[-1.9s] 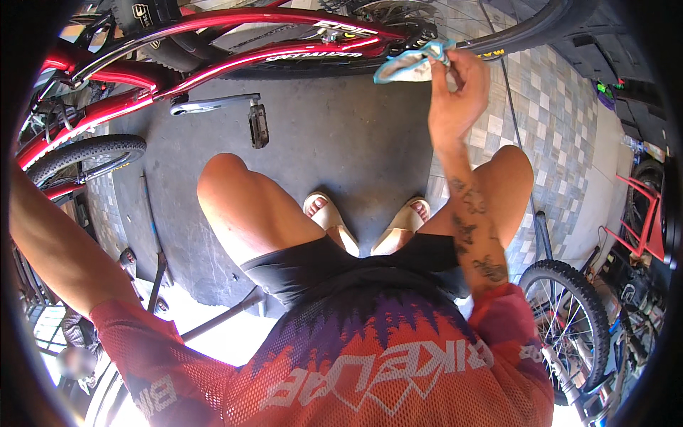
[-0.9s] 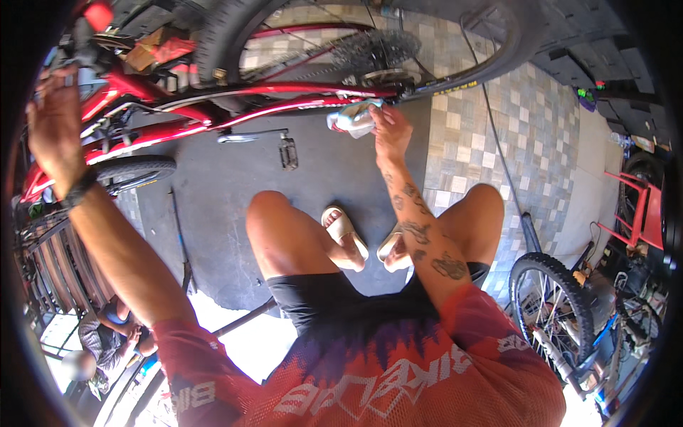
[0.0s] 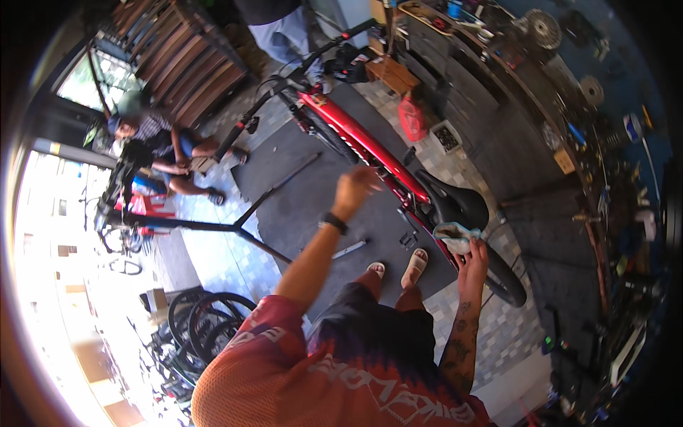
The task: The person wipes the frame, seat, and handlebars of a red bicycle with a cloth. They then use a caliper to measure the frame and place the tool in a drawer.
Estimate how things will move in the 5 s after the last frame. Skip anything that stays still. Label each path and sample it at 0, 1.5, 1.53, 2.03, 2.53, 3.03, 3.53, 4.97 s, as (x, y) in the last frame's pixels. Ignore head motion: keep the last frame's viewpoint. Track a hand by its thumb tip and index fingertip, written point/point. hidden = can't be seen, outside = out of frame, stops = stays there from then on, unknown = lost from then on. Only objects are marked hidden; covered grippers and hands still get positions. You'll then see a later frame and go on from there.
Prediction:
red mountain bicycle: (379, 162) (387, 206) (387, 207) (365, 158) (339, 153) (359, 159) (368, 176) (363, 202)
light blue and white cloth: (456, 236) (484, 89) (463, 77) (389, 92) (365, 87) hidden hidden hidden
left hand: (366, 173)/(370, 171) (244, 193)/(242, 178) (244, 195)/(242, 180) (237, 200)/(237, 185) (221, 171)/(221, 162) (222, 155)/(227, 139) (218, 161)/(218, 147) (230, 169)/(229, 160)
right hand: (477, 238)/(472, 235) (503, 115)/(506, 108) (477, 98)/(480, 91) (386, 84)/(386, 79) (362, 77)/(364, 72) (360, 50)/(366, 51) (370, 52)/(375, 54) unknown

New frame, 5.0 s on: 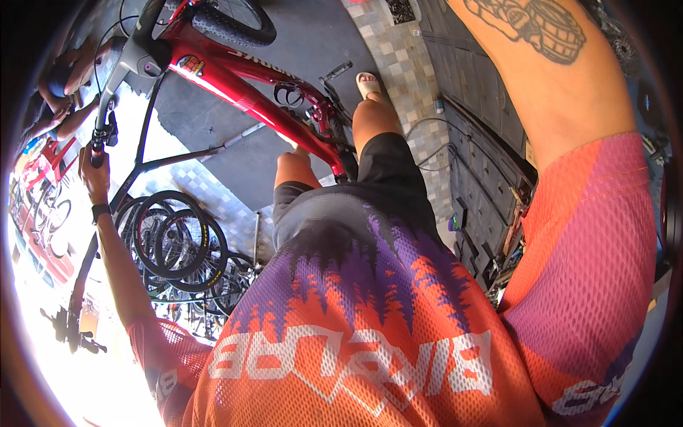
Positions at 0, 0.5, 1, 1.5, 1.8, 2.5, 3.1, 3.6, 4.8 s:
red mountain bicycle: (267, 110) (270, 112) (267, 118) (269, 134) (270, 138) (270, 141) (271, 142) (271, 145) (248, 111)
left hand: (100, 153)/(94, 142) (94, 150)/(87, 136) (100, 160)/(95, 144) (108, 172)/(98, 158) (110, 175)/(98, 163) (112, 177)/(102, 166) (114, 177)/(104, 166) (113, 178)/(104, 167) (105, 150)/(97, 137)

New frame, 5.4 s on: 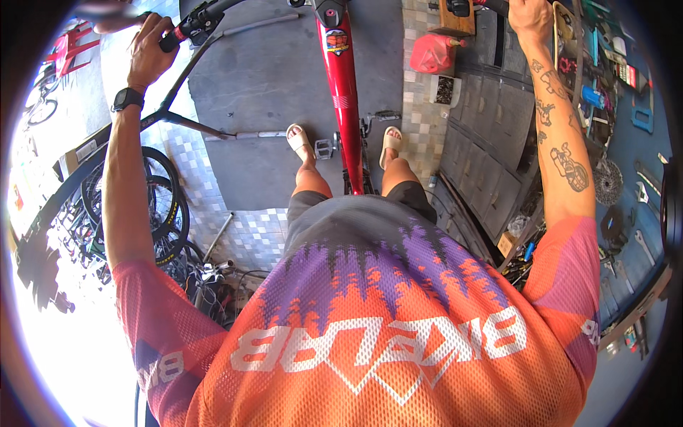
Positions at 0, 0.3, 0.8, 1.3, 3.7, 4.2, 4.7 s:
light blue and white cloth: hidden hidden outside outside (390, 181) (391, 186) (526, 57)
left hand: (173, 35)/(172, 21) (176, 34)/(180, 15) (179, 36)/(182, 19) (181, 34)/(186, 16) unknown
right hand: outside outside outside outside (390, 166)/(385, 164) (384, 169)/(378, 166) (525, 63)/(534, 53)

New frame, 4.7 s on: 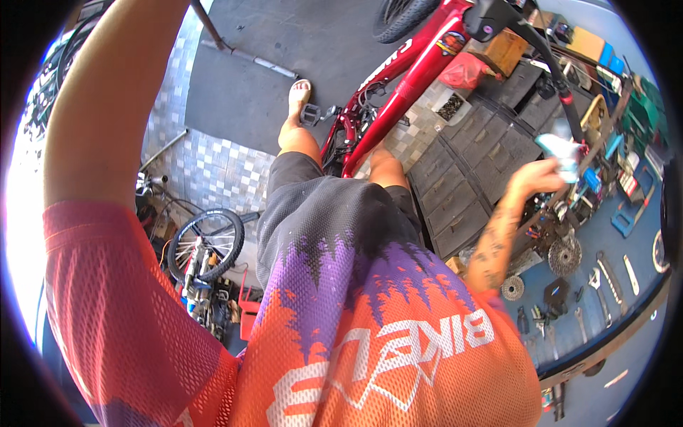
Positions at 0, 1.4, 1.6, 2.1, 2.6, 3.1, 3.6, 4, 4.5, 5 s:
red mountain bicycle: (397, 107) (402, 107) (400, 104) (404, 106) (396, 101) (400, 93) (428, 103) (418, 116) (382, 97) (403, 127)
light blue and white cloth: (559, 153) (584, 85) (583, 86) (589, 89) (587, 86) (575, 53) (575, 15) outside outside outside
right hand: (556, 157)/(567, 154) (586, 87)/(587, 90) (586, 87)/(586, 92) (588, 90)/(587, 104) (584, 86)/(585, 106) (578, 56)/(577, 63) (578, 22)/(581, 26) outside outside unknown

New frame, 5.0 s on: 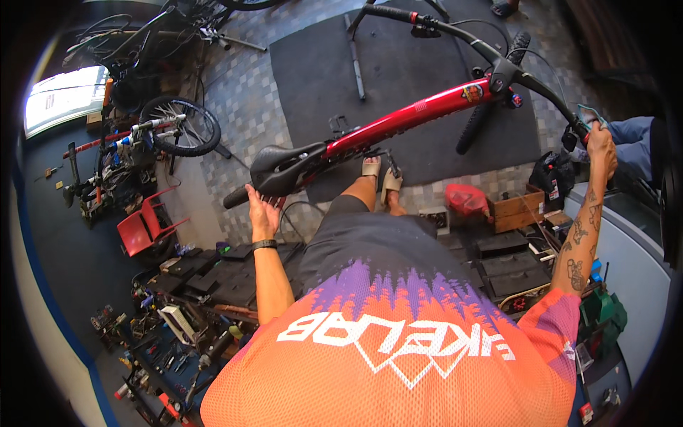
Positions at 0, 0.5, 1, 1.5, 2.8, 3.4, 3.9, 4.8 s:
red mountain bicycle: (393, 123) (409, 122) (398, 125) (379, 121) (415, 108) (432, 95) (479, 94) (455, 91)
light blue and white cloth: (590, 115) (598, 130) (426, 40) (426, 47) (435, 129) (433, 158) (415, 174) (362, 185)
left hand: (245, 187)/(263, 183) (373, 35)/(372, 24) (332, 187)/(328, 168) (321, 187)/(318, 180) (287, 149)/(322, 153) (341, 129)/(374, 145) (329, 115)/(354, 118) (503, 8)/outside
right hand: (596, 120)/(599, 135) (602, 131)/(604, 146) (434, 50)/(436, 24) (431, 59)/(430, 36) (420, 120)/(422, 110) (424, 147)/(433, 142) (407, 162)/(416, 157) (360, 170)/(366, 170)

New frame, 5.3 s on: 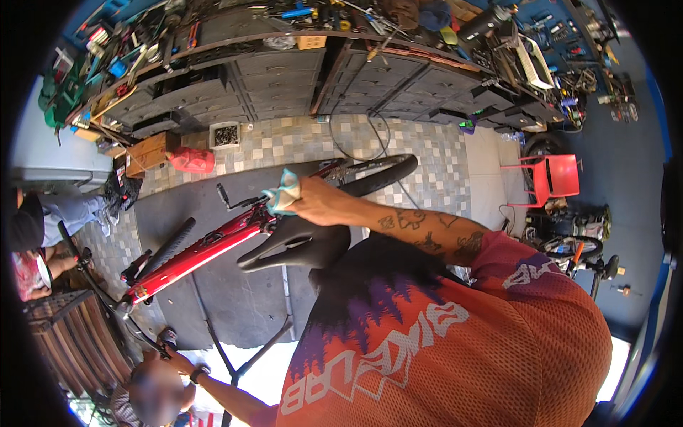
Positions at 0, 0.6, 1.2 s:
red mountain bicycle: (208, 248) (296, 162) (289, 132)
light blue and white cloth: (283, 193) (403, 74) (401, 51)
left hand: (162, 345)/(153, 352) (193, 311)/(176, 316) (174, 276)/(161, 277)
right hand: (282, 209)/(282, 203) (398, 83)/(396, 83) (397, 57)/(395, 57)

